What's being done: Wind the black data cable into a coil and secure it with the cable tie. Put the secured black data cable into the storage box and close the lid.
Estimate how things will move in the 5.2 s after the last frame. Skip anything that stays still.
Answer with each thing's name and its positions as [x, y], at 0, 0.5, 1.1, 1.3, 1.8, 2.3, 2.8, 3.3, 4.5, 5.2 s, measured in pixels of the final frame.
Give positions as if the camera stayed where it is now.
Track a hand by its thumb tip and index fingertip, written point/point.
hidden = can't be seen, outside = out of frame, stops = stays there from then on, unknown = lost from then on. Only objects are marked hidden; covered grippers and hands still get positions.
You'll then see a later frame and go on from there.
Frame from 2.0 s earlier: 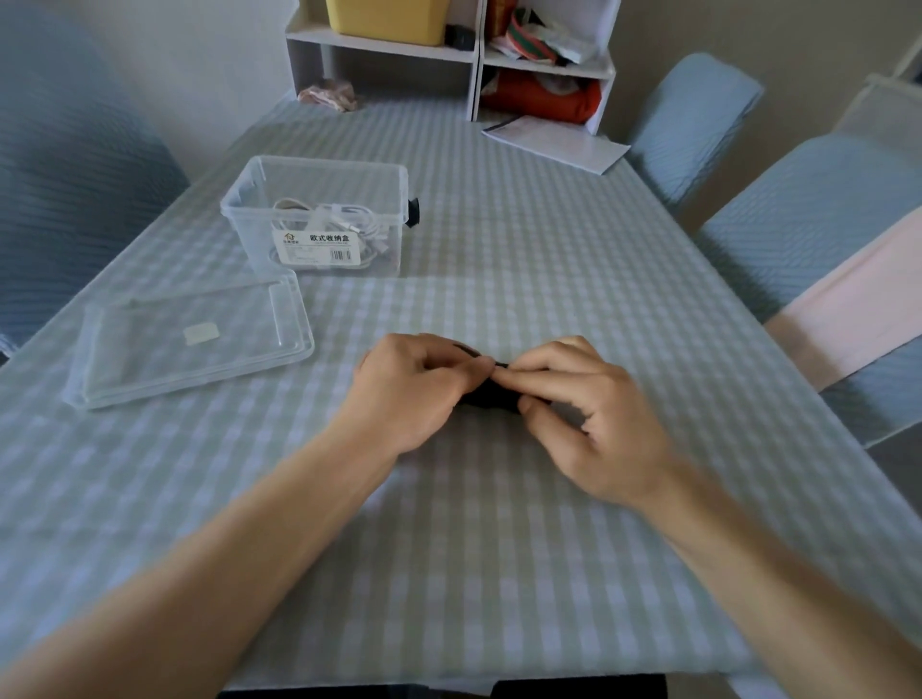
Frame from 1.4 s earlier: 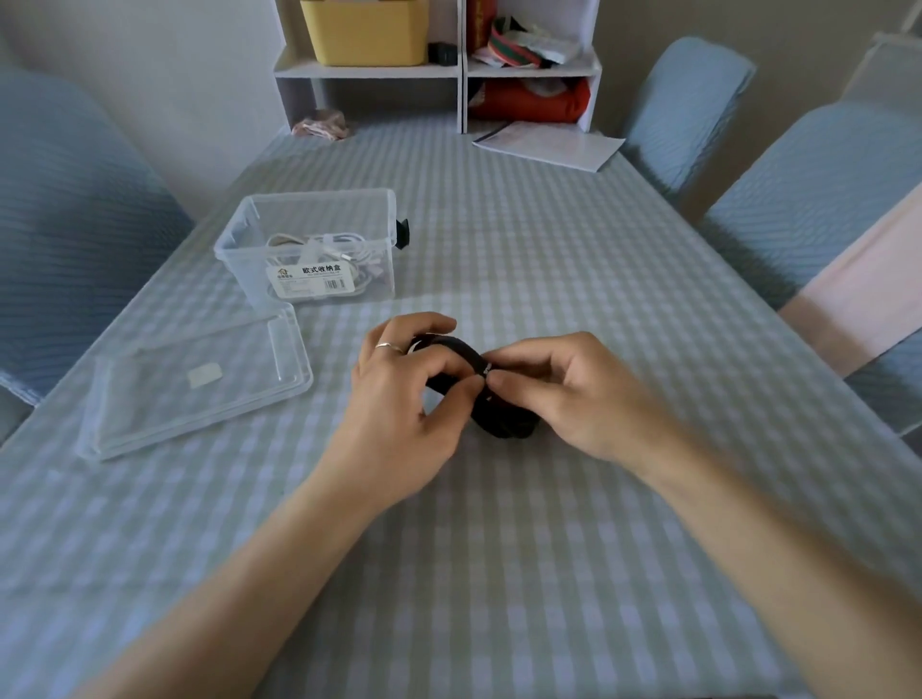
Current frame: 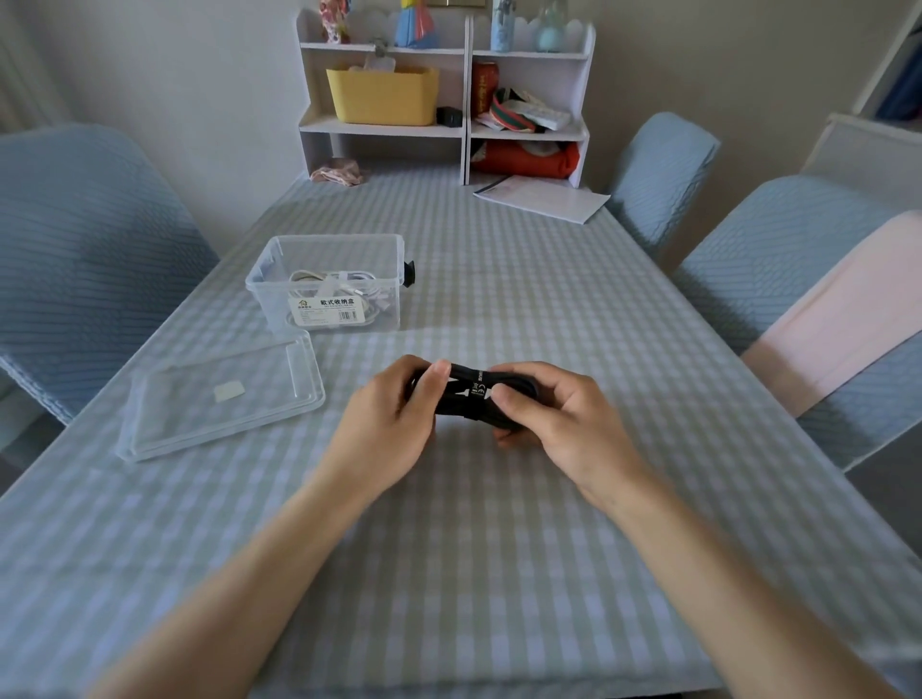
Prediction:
coiled black data cable: [473, 395] [474, 394] [449, 421] [468, 398] [441, 389] [367, 339] [273, 264] [276, 255] [336, 313] [336, 313]
bunch of white cables: [339, 291] [339, 291] [339, 291] [339, 291] [339, 291] [339, 291] [339, 291] [319, 272] [331, 252] [336, 256]
left hand: [440, 361]/[448, 390] [416, 341]/[447, 396] [421, 346]/[412, 409] [423, 347]/[436, 387] [385, 352]/[410, 375] [299, 328]/[311, 306] [215, 244]/[222, 232] [221, 236]/[227, 224] [282, 268]/[310, 270] [332, 259]/[324, 263]
right hand: [493, 392]/[485, 379] [498, 379]/[480, 382] [465, 395]/[451, 411] [490, 371]/[471, 390] [482, 386]/[463, 364] [403, 319]/[392, 306] [383, 255]/[370, 254] [343, 284]/[330, 265] [360, 256]/[353, 243] [337, 265]/[329, 265]

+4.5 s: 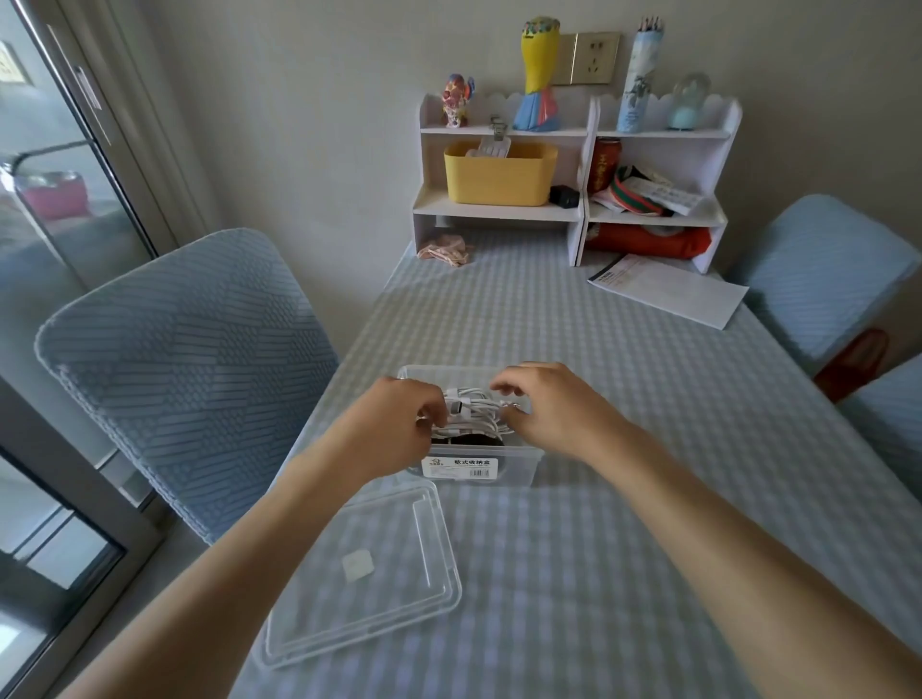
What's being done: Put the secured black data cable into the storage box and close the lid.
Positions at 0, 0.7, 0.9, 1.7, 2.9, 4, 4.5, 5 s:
clear plastic lid: [359, 568] [359, 568] [359, 568] [359, 568] [379, 593] [460, 398] stops
bunch of white cables: [471, 412] [474, 415] [458, 412] [446, 412] [451, 422] stops
left hand: [416, 421]/[443, 422] [465, 406]/[454, 406] [442, 404]/[451, 392] [448, 420]/[451, 434] [316, 542]/[319, 532] [406, 430]/[430, 417] [435, 451]/[450, 421] [491, 430]/[483, 390]
right hand: [497, 408]/[487, 387] [470, 414]/[459, 409] [474, 410]/[460, 406] [462, 417]/[451, 431] [435, 526]/[430, 480] [538, 430]/[524, 413] [538, 458]/[527, 419] [534, 426]/[542, 415]

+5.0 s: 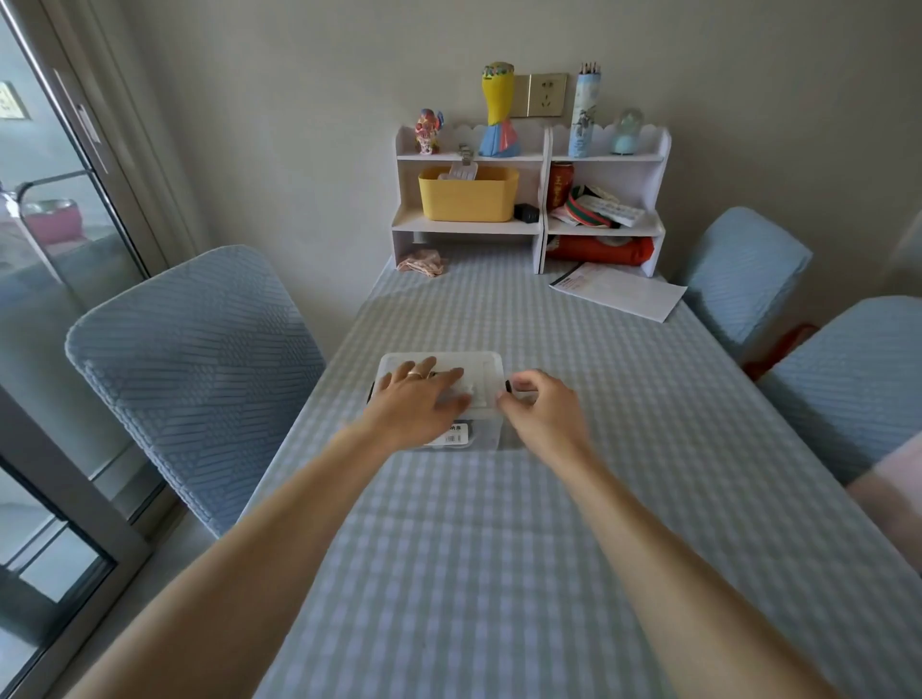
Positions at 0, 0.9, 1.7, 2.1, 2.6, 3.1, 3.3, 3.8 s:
coiled black data cable: [403, 432] [403, 432] [403, 432] [403, 432] [430, 434] [459, 436] [555, 453] [670, 448]
clear plastic storage box: [441, 408] [441, 408] [441, 408] [441, 408] [445, 402] [491, 403] [593, 421] [699, 422]
clear plastic lid: [441, 379] [448, 376] [441, 378] [441, 381] [443, 377] [490, 377] [596, 394] [712, 396]
bunch of white cables: [432, 393] [432, 393] [432, 393] [432, 393] [435, 389] [484, 391] [580, 406] [684, 407]
left hand: [465, 396]/[458, 368] [462, 385]/[457, 367] [379, 390]/[378, 403] [374, 391]/[370, 409] [379, 398]/[383, 354] [437, 407]/[425, 381] [539, 418]/[522, 387] [645, 418]/[626, 395]
right hand: [500, 391]/[507, 384] [502, 386]/[504, 407] [450, 400]/[453, 377] [442, 417]/[452, 379] [455, 413]/[452, 379] [540, 403]/[553, 367] [655, 430]/[663, 393] [768, 431]/[782, 411]

